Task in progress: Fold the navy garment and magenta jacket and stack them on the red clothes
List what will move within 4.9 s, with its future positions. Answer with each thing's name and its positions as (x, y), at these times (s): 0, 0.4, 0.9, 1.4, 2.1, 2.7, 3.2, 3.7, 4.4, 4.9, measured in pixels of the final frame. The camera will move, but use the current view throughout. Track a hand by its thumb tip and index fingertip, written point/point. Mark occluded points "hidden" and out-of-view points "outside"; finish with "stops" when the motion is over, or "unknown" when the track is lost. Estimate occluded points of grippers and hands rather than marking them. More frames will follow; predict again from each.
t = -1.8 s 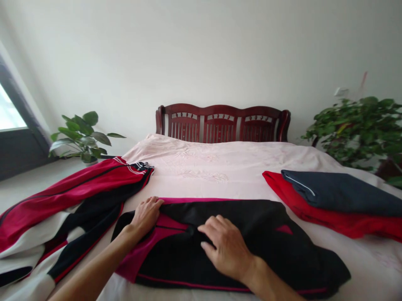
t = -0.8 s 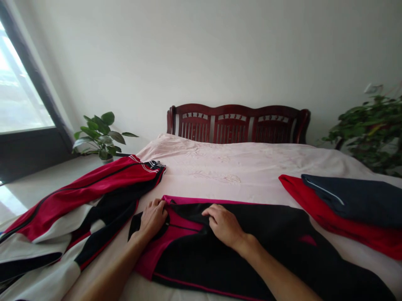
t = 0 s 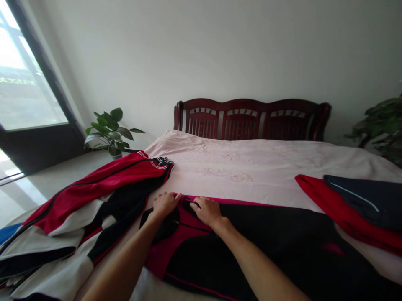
magenta and black jacket: (246, 253) (246, 251) (236, 250) (248, 258) (258, 264) (262, 264) (257, 261) (257, 263) (262, 266) (258, 263)
right hand: (192, 203)/(195, 206) (198, 201)/(197, 198) (244, 209)/(244, 199) (290, 216)/(289, 204) (276, 241)/(266, 233) (256, 226)/(249, 221) (233, 211)/(232, 213) (249, 216)/(249, 214) (275, 246)/(261, 229) (286, 219)/(282, 205)

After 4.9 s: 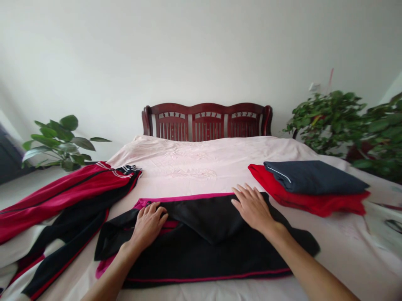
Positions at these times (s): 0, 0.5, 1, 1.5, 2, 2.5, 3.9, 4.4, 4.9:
magenta and black jacket: (205, 241) (203, 240) (196, 238) (202, 241) stops
left hand: (166, 213)/(166, 212) (182, 219)/(188, 207) (180, 220)/(184, 207) stops
right hand: (234, 201)/(233, 191) (242, 206)/(242, 196) (242, 204)/(242, 196) (243, 203)/(243, 196) stops

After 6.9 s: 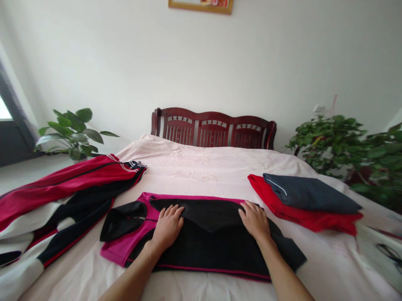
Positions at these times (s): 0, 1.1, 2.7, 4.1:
magenta and black jacket: (200, 235) (197, 236) (169, 230) (167, 232)
left hand: (181, 216)/(184, 207) (235, 223)/(237, 211) (173, 201)/(176, 203) (184, 221)/(183, 207)

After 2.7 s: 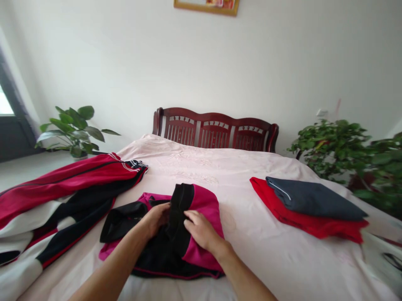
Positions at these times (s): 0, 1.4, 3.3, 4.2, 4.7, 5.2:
magenta and black jacket: (171, 232) (169, 235) (160, 226) stops
left hand: (176, 203)/(179, 205) (186, 224)/(185, 209) unknown
right hand: (187, 220)/(183, 210) (213, 210)/(203, 211) (171, 222)/(172, 205) (179, 200)/(182, 190) (191, 216)/(196, 203) (197, 221)/(196, 213)

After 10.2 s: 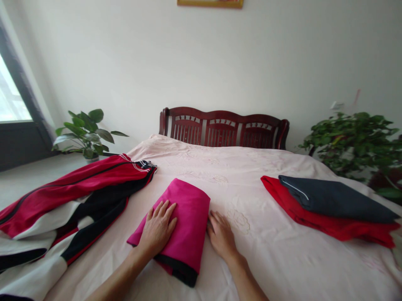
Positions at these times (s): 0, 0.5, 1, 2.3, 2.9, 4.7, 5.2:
magenta and black jacket: (173, 228) (173, 228) (173, 228) (173, 228) (174, 227) (339, 158) (336, 194)
left hand: (174, 217)/(176, 204) (174, 217)/(176, 204) (175, 217)/(176, 204) (174, 217)/(175, 203) (162, 208)/(159, 205) unknown
right hand: (211, 225)/(207, 213) (211, 226)/(207, 213) (211, 225)/(207, 213) (211, 224)/(206, 214) (210, 211)/(200, 213) (347, 166)/(363, 161) (337, 195)/(355, 202)

